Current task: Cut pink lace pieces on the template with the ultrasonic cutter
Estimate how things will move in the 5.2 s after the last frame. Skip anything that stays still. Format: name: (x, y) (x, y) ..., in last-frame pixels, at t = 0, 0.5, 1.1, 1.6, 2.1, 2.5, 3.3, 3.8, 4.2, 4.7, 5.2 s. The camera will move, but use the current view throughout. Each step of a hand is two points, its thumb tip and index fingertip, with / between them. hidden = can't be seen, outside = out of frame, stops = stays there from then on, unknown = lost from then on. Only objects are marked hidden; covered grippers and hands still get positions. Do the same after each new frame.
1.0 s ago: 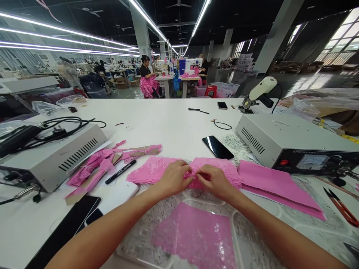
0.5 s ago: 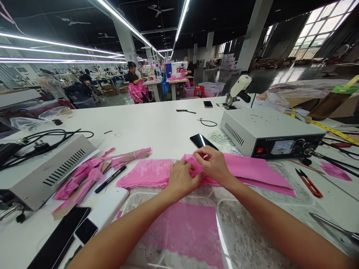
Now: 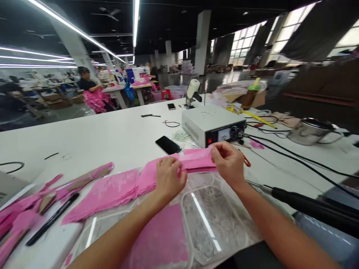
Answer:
pink lace piece: (195, 160) (218, 209) (218, 211) (218, 211) (218, 211) (218, 211) hidden hidden hidden hidden hidden
plain pink mesh piece: (208, 163) (208, 163) (205, 157) (205, 158) (204, 158) (206, 157) (226, 206) (220, 215) (220, 214) (221, 213) (195, 209)
left hand: (181, 170)/(183, 171) (193, 222)/(199, 228) (202, 166)/(199, 160) (202, 167)/(199, 162) (201, 165)/(199, 162) (201, 160)/(198, 161) (209, 218)/(212, 226) (243, 199)/(254, 198) (246, 200)/(251, 205) (244, 197)/(248, 199) (180, 198)/(175, 201)
right hand: (211, 149)/(210, 153) (258, 212)/(260, 222) (221, 164)/(216, 164) (218, 167)/(214, 167) (214, 166)/(211, 164) (218, 161)/(214, 162) (258, 207)/(252, 205) (265, 208)/(259, 206) (267, 209)/(260, 206) (263, 208)/(256, 205) (221, 227)/(216, 216)

